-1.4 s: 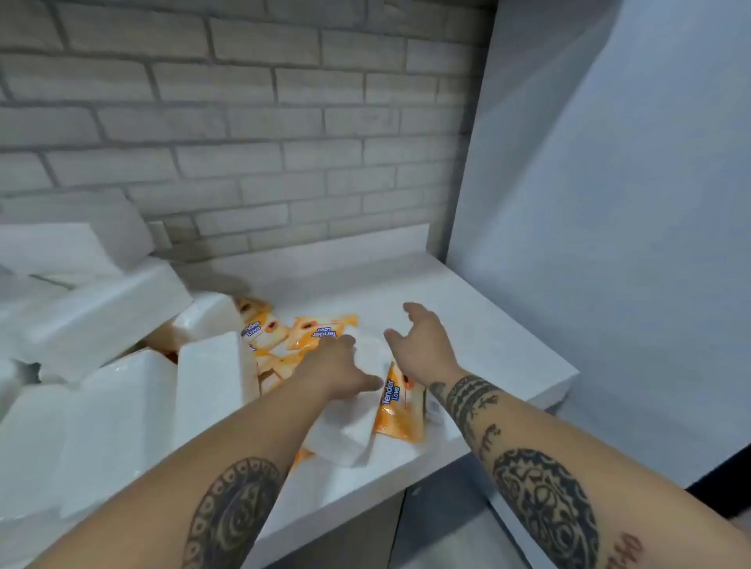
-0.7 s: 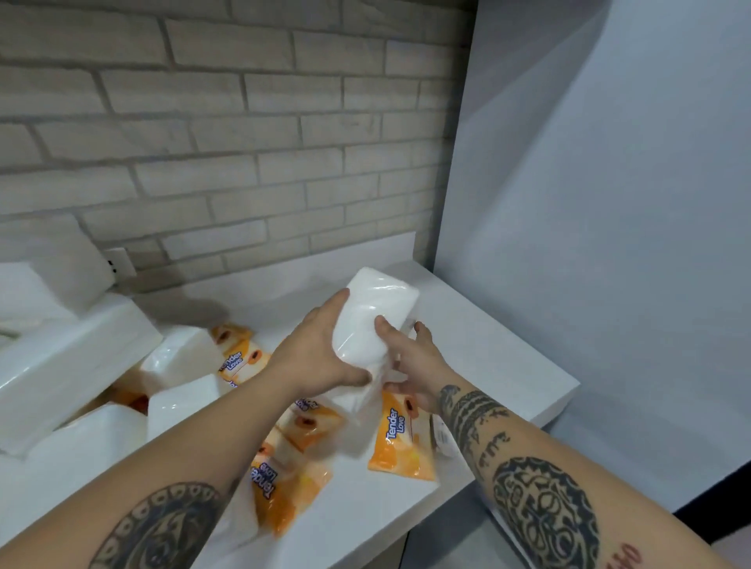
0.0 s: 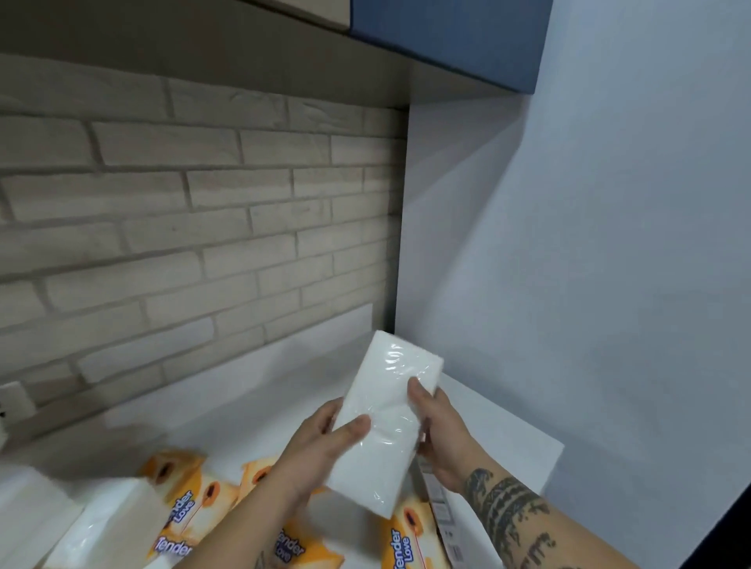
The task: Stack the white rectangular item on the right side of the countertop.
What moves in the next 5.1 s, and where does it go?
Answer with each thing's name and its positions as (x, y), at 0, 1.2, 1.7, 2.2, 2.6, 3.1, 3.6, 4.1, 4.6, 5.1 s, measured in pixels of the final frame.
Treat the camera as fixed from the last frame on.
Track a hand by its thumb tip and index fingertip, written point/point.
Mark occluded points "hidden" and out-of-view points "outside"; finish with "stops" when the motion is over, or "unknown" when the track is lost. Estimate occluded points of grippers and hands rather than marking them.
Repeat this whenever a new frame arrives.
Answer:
white wrapped tissue pack: (385, 422) (377, 349) (363, 328) stops
white wrapped tissue pack: outside outside outside outside outside outside outside outside (223, 549) (360, 402)
left hand: (372, 419)/(362, 405) (362, 350)/(361, 363) (349, 328)/(355, 341) (348, 321)/(347, 339) (326, 331)/(325, 339) (179, 452)/(181, 462) outside (120, 514)/(113, 482) (241, 470)/(219, 470) (349, 395)/(347, 407)
right hand: (400, 384)/(403, 380) (381, 346)/(400, 333) (367, 327)/(386, 317) (368, 321)/(387, 311) (367, 324)/(371, 318) (242, 448)/(234, 447) outside (210, 472)/(213, 455) (255, 434)/(294, 409) (370, 358)/(382, 357)

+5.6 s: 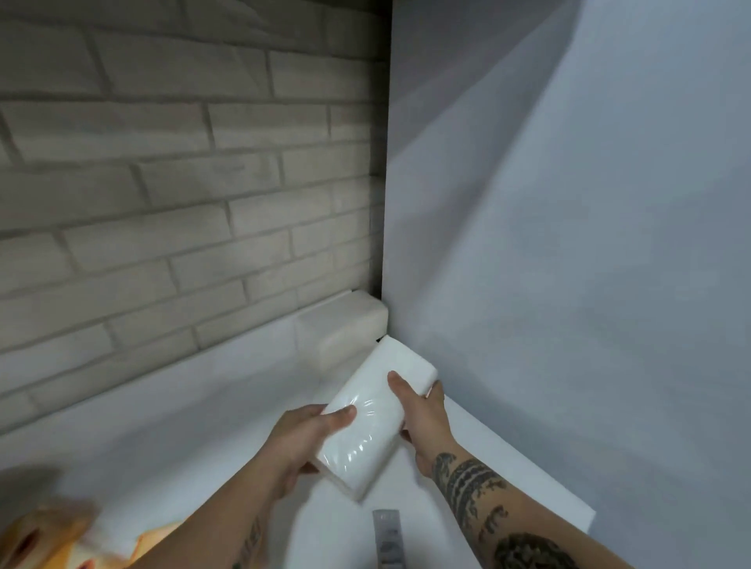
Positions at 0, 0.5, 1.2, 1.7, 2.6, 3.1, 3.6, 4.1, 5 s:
white wrapped tissue pack: (373, 417) (372, 387) (367, 354) (365, 346) (373, 344) stops
left hand: (357, 415)/(350, 418) (341, 366)/(315, 402) (347, 357)/(345, 378) (343, 349)/(343, 372) (188, 405)/(199, 411) outside unknown
right hand: (389, 375)/(406, 375) (398, 351)/(441, 363) (375, 337)/(411, 324) (369, 331)/(406, 319) (254, 390)/(247, 382) outside outside outside outside

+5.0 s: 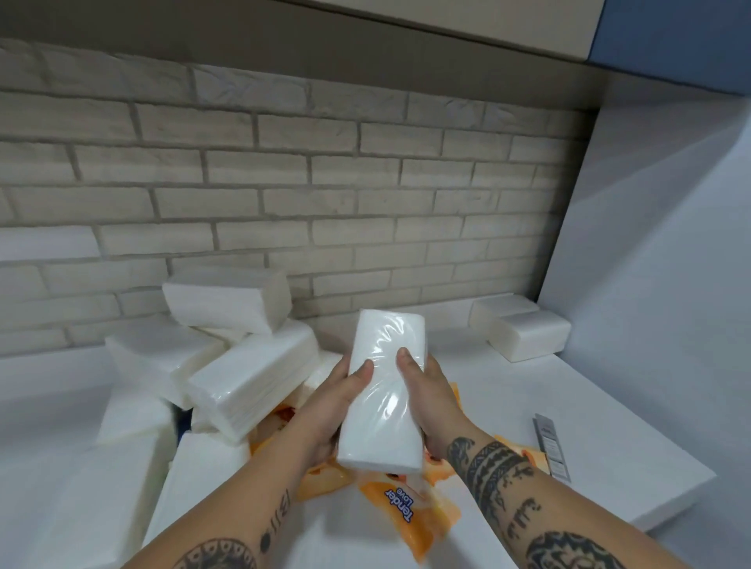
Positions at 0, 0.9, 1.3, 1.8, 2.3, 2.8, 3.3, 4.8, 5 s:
white wrapped tissue pack: (384, 391) (553, 349) (571, 374) (556, 354) stops
white wrapped tissue pack: (252, 378) (252, 378) (252, 378) (252, 378) (252, 378) (252, 378) (252, 378) (315, 357) (334, 369)
left hand: (377, 366)/(379, 357) (539, 351)/(538, 364) (556, 364)/(543, 373) (536, 344)/(533, 363) (528, 339)/(525, 357) (540, 345)/(529, 345) (477, 327)/(485, 328) (277, 362)/(272, 381) (318, 351)/(306, 354)
right hand: (400, 351)/(398, 354) (576, 325)/(572, 343) (586, 352)/(584, 376) (569, 338)/(574, 365) (567, 337)/(579, 365) (566, 338)/(574, 359) (509, 332)/(503, 328) (296, 376)/(316, 357) (333, 390)/(338, 356)

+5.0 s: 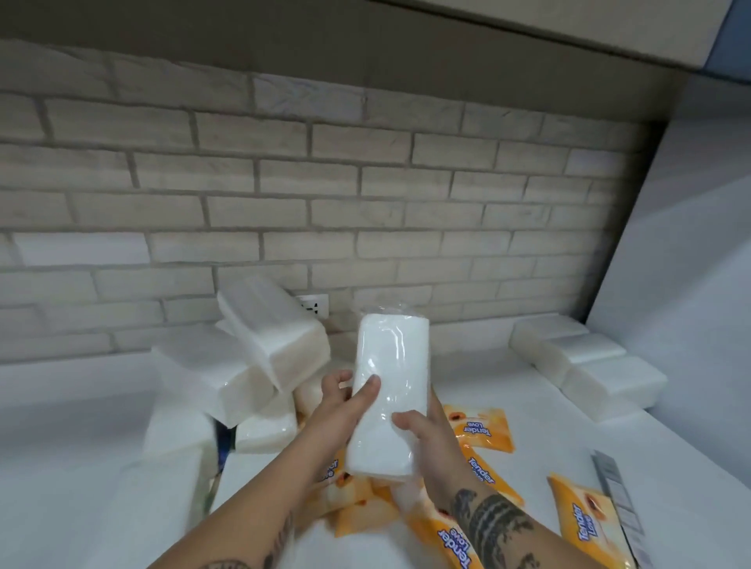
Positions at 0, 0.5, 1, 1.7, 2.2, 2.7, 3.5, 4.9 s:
white wrapped tissue pack: (388, 394) (432, 446) (524, 466) (654, 443) (642, 452) (633, 431) (646, 421) (646, 421)
white wrapped tissue pack: (241, 481) (241, 481) hidden hidden hidden hidden hidden (252, 561)
left hand: (376, 376)/(360, 376) (439, 411)/(428, 415) (550, 428)/(548, 449) (661, 433)/(643, 436) (644, 426)/(636, 434) (633, 413)/(623, 431) (590, 390)/(587, 396) (299, 500)/(253, 448)
right hand: (394, 420)/(395, 381) (469, 361)/(458, 352) (561, 413)/(575, 407) (717, 402)/(726, 418) (704, 413)/(712, 437) (693, 399)/(701, 428) (653, 394)/(654, 381) (312, 505)/(296, 492)

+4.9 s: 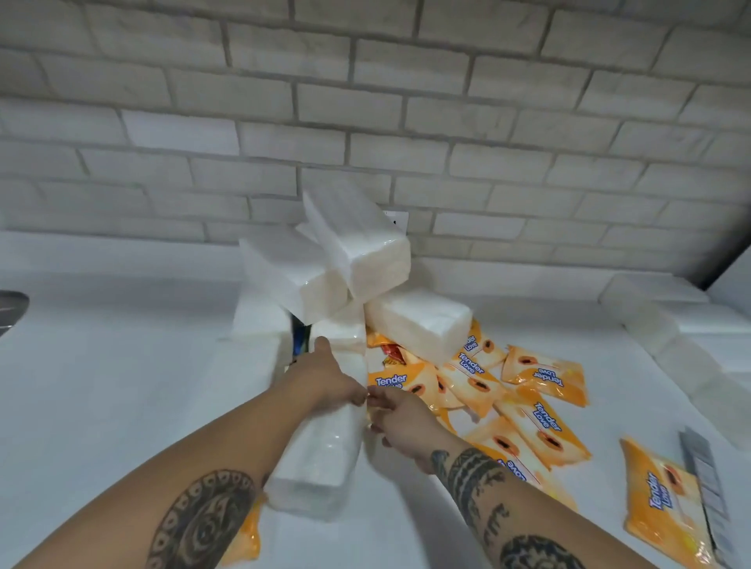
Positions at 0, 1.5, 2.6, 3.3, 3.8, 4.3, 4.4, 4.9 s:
white wrapped tissue pack: (322, 440) (626, 379) (714, 299) (683, 271) stops
left hand: (366, 401)/(325, 347) (629, 412)/(602, 360) (726, 297)/(698, 305) (687, 264)/(670, 279) (692, 256)/(669, 274) (681, 236)/(648, 264) (669, 235)/(642, 263) (643, 260)/(641, 267)
right hand: (376, 408)/(362, 393) (648, 357)/(653, 350) outside (745, 248)/(721, 276) (726, 257)/(723, 280) (715, 257)/(706, 284) (720, 255)/(714, 283) (708, 262)/(698, 267)

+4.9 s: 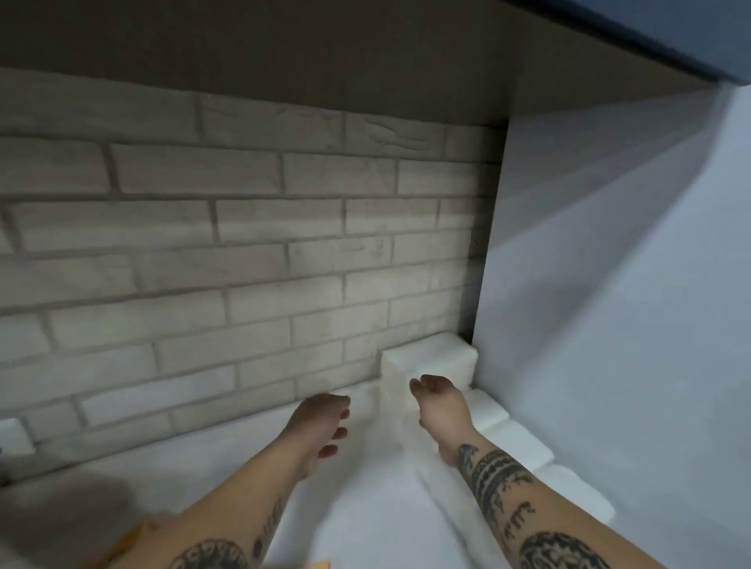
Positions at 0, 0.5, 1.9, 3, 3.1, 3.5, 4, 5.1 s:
white wrapped tissue pack: outside outside outside outside (418, 521) (458, 449) (470, 400) (458, 385)
left hand: (346, 399)/(350, 405) (84, 500)/(97, 508) outside outside/(351, 448) (368, 528)/(369, 437) (443, 455)/(436, 442) (451, 403)/(444, 410) (407, 376)/(390, 384)
right hand: (411, 382)/(412, 384) (185, 478)/(180, 474) outside (399, 517)/(370, 520) (452, 489)/(418, 506) (463, 435)/(498, 412) (487, 374)/(520, 385) (472, 369)/(499, 396)

